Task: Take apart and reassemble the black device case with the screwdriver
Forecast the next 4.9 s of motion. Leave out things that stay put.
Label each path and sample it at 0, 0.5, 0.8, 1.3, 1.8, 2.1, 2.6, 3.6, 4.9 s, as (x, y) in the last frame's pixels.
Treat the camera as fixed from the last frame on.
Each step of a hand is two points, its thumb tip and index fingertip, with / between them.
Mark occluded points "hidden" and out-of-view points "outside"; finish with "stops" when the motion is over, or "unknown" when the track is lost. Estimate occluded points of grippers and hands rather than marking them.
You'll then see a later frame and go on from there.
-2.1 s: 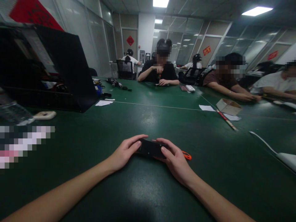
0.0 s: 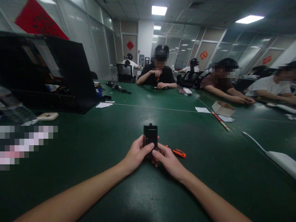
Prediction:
black device case with green circuit board: (150, 139) (158, 154) (161, 160) (149, 141) (148, 139) (145, 135) (145, 134) (144, 136) (139, 133)
flat black case cover: (151, 138) (151, 139) (150, 140) (150, 141) (149, 139) (145, 134) (146, 134) (147, 136) (143, 133)
orange and black screwdriver: (173, 150) (173, 150) (173, 150) (173, 150) (168, 147) (167, 142) (172, 144) (173, 146) (169, 143)
left hand: (155, 143)/(157, 138) (152, 162)/(158, 143) (153, 164)/(159, 152) (149, 144)/(149, 136) (151, 140)/(151, 138) (147, 135)/(147, 136) (148, 136)/(148, 133) (148, 137)/(147, 131) (144, 134)/(142, 128)
right hand: (151, 150)/(146, 148) (152, 158)/(148, 157) (154, 164)/(152, 157) (149, 154)/(150, 164) (166, 149)/(167, 143) (170, 145)/(170, 144) (180, 148)/(183, 147) (176, 150)/(176, 140) (173, 145)/(170, 142)

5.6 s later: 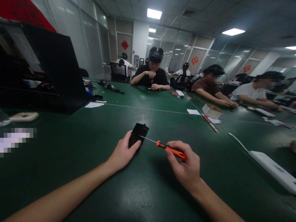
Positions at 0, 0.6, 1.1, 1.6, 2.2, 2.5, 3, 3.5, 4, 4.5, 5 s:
black device case with green circuit board: (137, 137) (137, 137) (138, 136) (135, 135) (134, 134) (136, 136) (136, 138) (136, 140) (137, 141) (146, 148) (143, 147)
flat black case cover: (141, 138) (141, 137) (142, 136) (139, 135) (138, 135) (140, 137) (140, 139) (140, 141) (141, 142) (146, 147) (143, 144)
orange and black screwdriver: (163, 146) (164, 145) (163, 146) (161, 143) (159, 144) (162, 149) (157, 150) (154, 152) (157, 156) (159, 157) (162, 149)
left hand: (141, 140)/(139, 133) (140, 140)/(139, 133) (141, 140)/(139, 133) (139, 139)/(137, 131) (138, 138)/(136, 129) (140, 141)/(137, 130) (139, 143)/(137, 132) (139, 146)/(137, 134) (140, 146)/(137, 135) (144, 150)/(148, 145) (143, 150)/(138, 133)
right hand: (168, 149)/(170, 146) (168, 149)/(171, 145) (167, 150)/(170, 146) (166, 146)/(167, 141) (160, 150)/(163, 147) (161, 142)/(161, 147) (155, 148)/(155, 155) (153, 152)/(153, 157) (151, 157)/(156, 157) (146, 159)/(149, 158) (153, 153)/(155, 150)

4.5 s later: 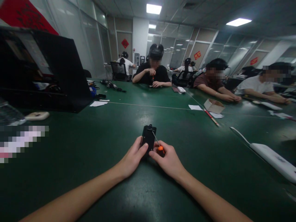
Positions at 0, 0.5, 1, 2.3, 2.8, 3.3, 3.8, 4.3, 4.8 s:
black device case with green circuit board: (148, 141) (145, 140) (145, 152) (142, 150) (143, 153) (144, 154) (142, 151) stops
flat black case cover: (148, 140) (146, 138) (146, 151) (143, 147) (143, 150) (145, 151) (144, 147) (144, 143) (126, 122)
orange and black screwdriver: (160, 149) (163, 143) (156, 144) (153, 148) (158, 146) (150, 145) (147, 143) (154, 141) (149, 135)
left hand: (147, 142)/(150, 138) (145, 142)/(140, 127) (150, 158)/(150, 144) (147, 150)/(147, 141) (146, 156)/(147, 145) (144, 159)/(147, 146) (144, 155)/(147, 142) (143, 146)/(145, 138) (124, 120)/(133, 122)
right hand: (149, 150)/(152, 150) (155, 145)/(157, 142) (157, 146)/(155, 145) (160, 148)/(154, 145) (161, 147)/(158, 143) (161, 147)/(153, 143) (159, 145)/(152, 141) (159, 143)/(156, 140) (155, 148)/(154, 140)

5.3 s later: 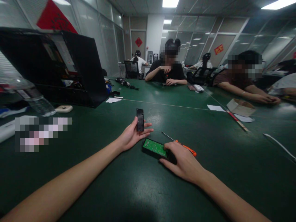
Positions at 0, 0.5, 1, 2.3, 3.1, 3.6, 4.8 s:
black device case with green circuit board: (156, 149) (164, 142) (163, 145) (166, 143) (167, 144) (163, 146) (160, 150)
flat black case cover: (140, 120) (145, 122) (153, 128) (165, 140) (165, 141) (162, 144) (158, 150)
left hand: (137, 117)/(146, 121) (143, 120)/(150, 123) (152, 130)/(157, 128) (154, 133)/(160, 129) (154, 134)/(160, 132) (155, 133)/(158, 133) (162, 144)/(159, 133)
right hand: (162, 161)/(163, 150) (172, 148)/(172, 140) (170, 151)/(169, 143) (172, 150)/(174, 138) (172, 151)/(174, 137) (166, 152)/(166, 135) (163, 154)/(159, 146)

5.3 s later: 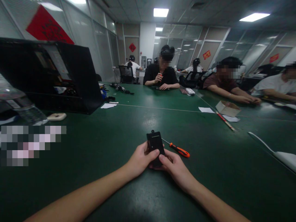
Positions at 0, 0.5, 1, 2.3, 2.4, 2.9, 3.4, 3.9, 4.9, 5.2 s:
black device case with green circuit board: (155, 149) (159, 143) (160, 143) (155, 142) (154, 142) (157, 140) (155, 139) (153, 137) (147, 133) (148, 134)
flat black case cover: (156, 149) (160, 143) (160, 143) (155, 142) (155, 141) (157, 140) (155, 138) (153, 137) (148, 133) (149, 134)
left hand: (162, 151)/(162, 145) (166, 160)/(166, 149) (163, 154)/(164, 151) (160, 145)/(163, 145) (161, 144)/(163, 145) (160, 147)/(162, 147) (159, 145)/(162, 143) (157, 141)/(159, 140) (153, 135)/(150, 136) (153, 136)/(151, 137)
right hand: (159, 155)/(151, 150) (161, 153)/(155, 150) (160, 159)/(153, 150) (153, 154)/(150, 146) (154, 153)/(151, 146) (157, 151)/(153, 147) (157, 149)/(153, 148) (163, 154)/(161, 151) (181, 147)/(185, 146) (181, 145)/(185, 144)

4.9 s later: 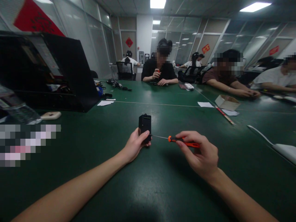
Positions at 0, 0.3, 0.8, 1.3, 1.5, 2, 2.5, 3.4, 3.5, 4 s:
black device case with green circuit board: (145, 129) (146, 130) (146, 131) (147, 132) (148, 132) (148, 133) (148, 132) (149, 133) stops
flat black case cover: (146, 129) (146, 130) (147, 131) (149, 132) (149, 132) (149, 133) stops
left hand: (151, 131)/(148, 133) (150, 132)/(149, 134) (151, 133)/(149, 135) (152, 135)/(150, 136) (151, 135)/(150, 137) (152, 135)/(150, 137) (152, 136)/(150, 137) (153, 137)/(150, 138) stops
right hand: (180, 142)/(184, 141) (180, 141)/(183, 139) (182, 133)/(185, 132) (183, 131)/(186, 132) (184, 131)/(186, 133) (185, 129)/(185, 133) (185, 128)/(183, 134) stops

